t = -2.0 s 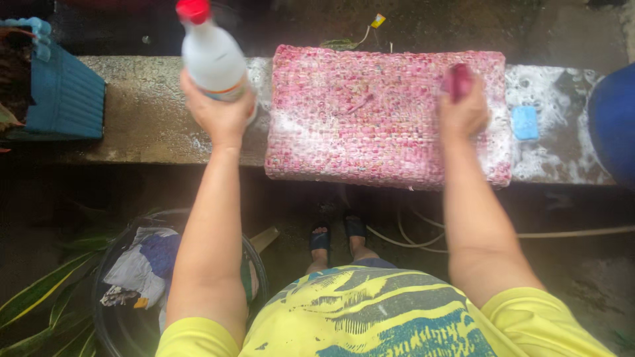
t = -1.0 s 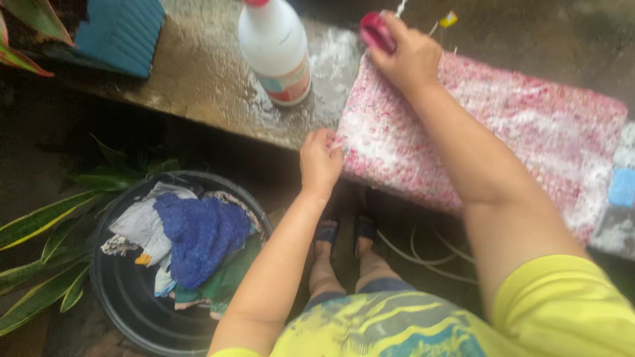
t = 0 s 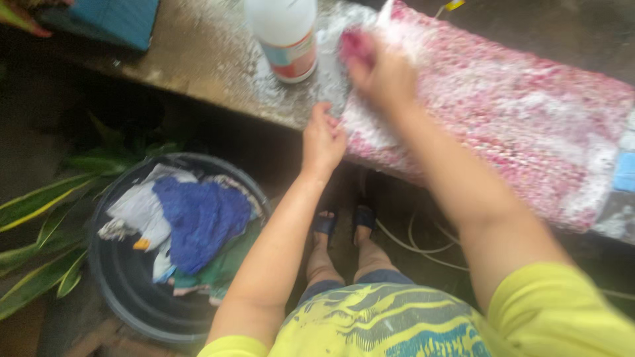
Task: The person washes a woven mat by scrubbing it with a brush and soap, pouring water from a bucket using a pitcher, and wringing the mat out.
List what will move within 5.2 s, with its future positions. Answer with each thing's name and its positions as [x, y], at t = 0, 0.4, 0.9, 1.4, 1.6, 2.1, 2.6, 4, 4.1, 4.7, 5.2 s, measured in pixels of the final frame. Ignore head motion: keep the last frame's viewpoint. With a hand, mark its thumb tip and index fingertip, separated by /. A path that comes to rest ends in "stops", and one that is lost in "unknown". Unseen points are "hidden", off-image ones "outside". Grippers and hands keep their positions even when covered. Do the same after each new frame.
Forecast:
red scrub brush: [357, 48] [568, 118] [591, 111] [617, 106] [402, 72] [430, 101] [422, 126] [601, 107] [552, 165] [525, 172] [494, 158]
left hand: [339, 129]/[329, 104] [342, 129]/[346, 105] [387, 124]/[392, 98] [391, 123]/[391, 99] [391, 121]/[390, 94] [390, 115]/[394, 95] [392, 113]/[397, 93] [519, 203]/[524, 151] [522, 200]/[524, 148] [481, 179]/[493, 160] [460, 173]/[465, 160]
right hand: [348, 60]/[358, 38] [563, 107]/[575, 103] [590, 103]/[608, 96] [593, 91]/[624, 80] [403, 85]/[418, 59] [488, 107]/[506, 96] [425, 136]/[436, 122] [580, 113]/[603, 108] [538, 173]/[560, 160] [518, 172]/[530, 156] [484, 168]/[499, 150]

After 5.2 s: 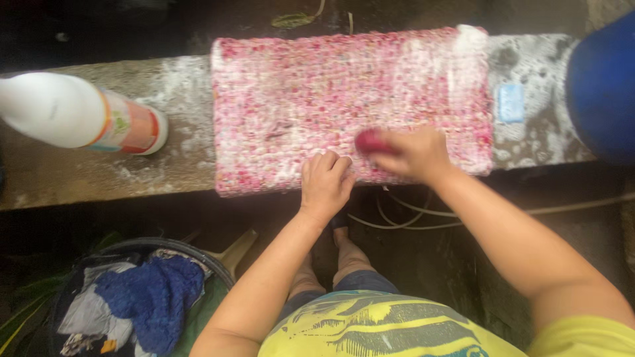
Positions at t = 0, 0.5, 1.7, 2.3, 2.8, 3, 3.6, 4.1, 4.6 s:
red scrub brush: [378, 144] [337, 135] [214, 97] [196, 39] [460, 40] [277, 84] [274, 65] [284, 109] [295, 131]
left hand: [354, 171]/[350, 158] [286, 166]/[285, 156] [238, 176]/[235, 173] [236, 172]/[234, 170] [236, 169]/[231, 158] [252, 135]/[243, 111] [249, 135]/[247, 112] [252, 128]/[253, 109] [249, 125]/[247, 104]
right hand: [374, 157]/[379, 135] [333, 150]/[333, 136] [212, 112]/[209, 95] [184, 53]/[194, 31] [434, 35]/[449, 38] [278, 94]/[282, 74] [280, 78]/[279, 54] [289, 119]/[291, 95] [297, 137]/[301, 109]

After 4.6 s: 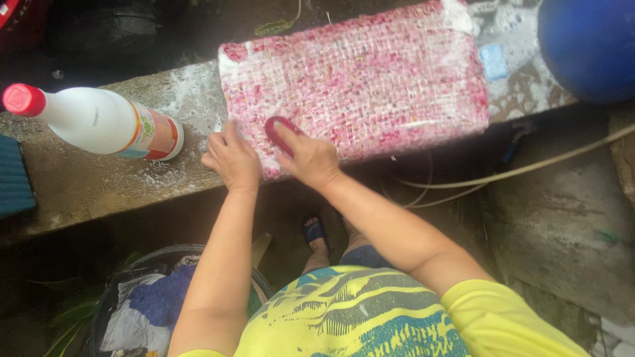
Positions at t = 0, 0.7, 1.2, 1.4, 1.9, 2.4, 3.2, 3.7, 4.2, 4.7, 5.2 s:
red scrub brush: [285, 136] [459, 87] [460, 94] [274, 127] [241, 111] [255, 96] [236, 94] [212, 87] [301, 69] [382, 17] [451, 17]
pink woven mat: [353, 87] [352, 100] [354, 121] [351, 107] stops
left hand: [244, 141]/[238, 122] [258, 133]/[244, 113] [264, 170]/[249, 152] [263, 143]/[255, 127] [253, 143]/[248, 132] [252, 141]/[248, 133] [251, 144]/[235, 135] [260, 143]/[243, 129] [263, 139]/[252, 119] [259, 136]/[247, 118] [258, 130]/[249, 112]
right hand: [288, 141]/[286, 115] [451, 92]/[466, 96] [443, 106]/[472, 97] [301, 125]/[292, 104] [262, 108]/[257, 85] [271, 92]/[267, 77] [231, 110]/[228, 92] [216, 102]/[214, 77] [320, 71]/[321, 57] [374, 27]/[378, 15] [438, 24]/[450, 10]

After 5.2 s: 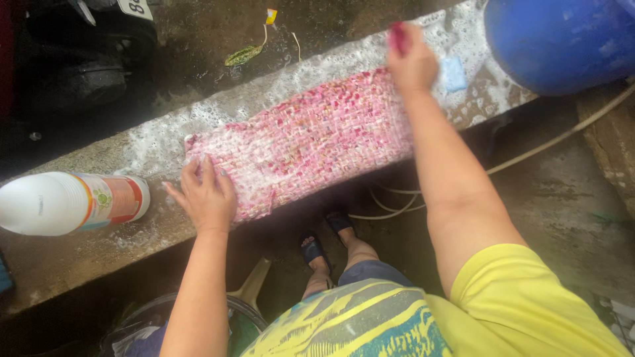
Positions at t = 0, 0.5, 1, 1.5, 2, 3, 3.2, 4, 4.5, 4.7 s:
red scrub brush: [400, 41] [396, 46] [395, 35] [394, 34] [413, 49] [278, 83] [355, 56] [168, 171] [169, 162] [154, 151]
left hand: [222, 175]/[209, 157] [399, 145]/[377, 99] [399, 142]/[367, 94] [400, 141]/[367, 91] [335, 154]/[319, 123] [227, 195]/[214, 183] [225, 194]/[213, 185] [225, 199]/[203, 200] [225, 199]/[204, 196] [205, 191]/[189, 184]
right hand: [388, 49]/[398, 33] [382, 58]/[391, 37] [385, 49]/[393, 27] [384, 50]/[393, 33] [400, 59]/[415, 40] [279, 105]/[277, 79] [333, 63]/[338, 47] [174, 190]/[165, 174] [170, 177]/[161, 158] [163, 158]/[159, 131]

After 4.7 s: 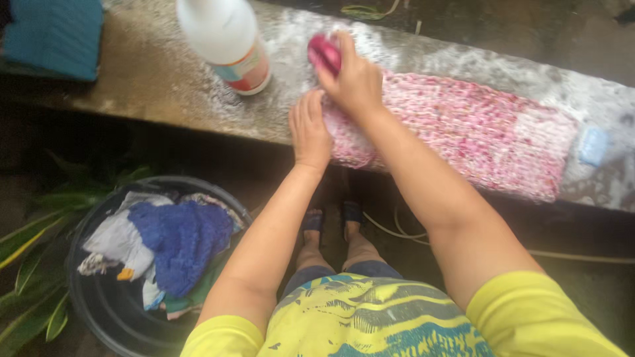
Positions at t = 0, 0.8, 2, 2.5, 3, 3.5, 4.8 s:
red scrub brush: [324, 56] [576, 101] [561, 101] [572, 146] [567, 114] [571, 109] [475, 97]
left hand: [326, 119]/[327, 103] [339, 104]/[340, 77] [340, 99]/[342, 72] [338, 94]/[342, 69] [349, 92]/[350, 70] [515, 177]/[521, 133] [367, 132]/[370, 111]
right hand: [327, 66]/[341, 42] [541, 90]/[559, 77] [538, 88]/[548, 84] [549, 139]/[569, 130] [546, 113]/[567, 98] [555, 114]/[579, 102] [472, 97]/[477, 83]

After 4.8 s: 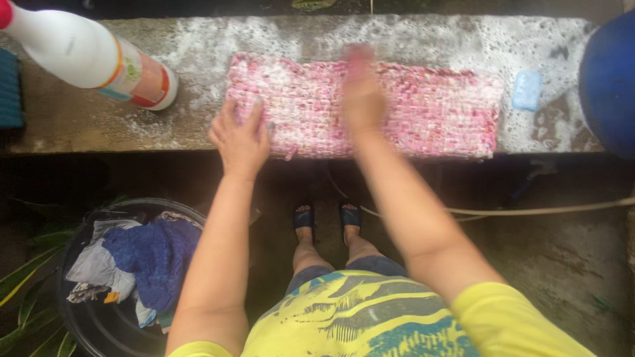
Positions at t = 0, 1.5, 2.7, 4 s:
red scrub brush: [358, 64] [255, 53] [298, 63] [514, 76]
pink woven mat: [363, 109] [363, 109] [363, 109] [353, 98]
left hand: [263, 126]/[258, 105] [233, 133]/[229, 126] [239, 127]/[226, 102] [245, 63]/[242, 65]
right hand: [353, 65]/[358, 50] [231, 71]/[237, 51] [293, 72]/[301, 49] [604, 115]/[625, 112]

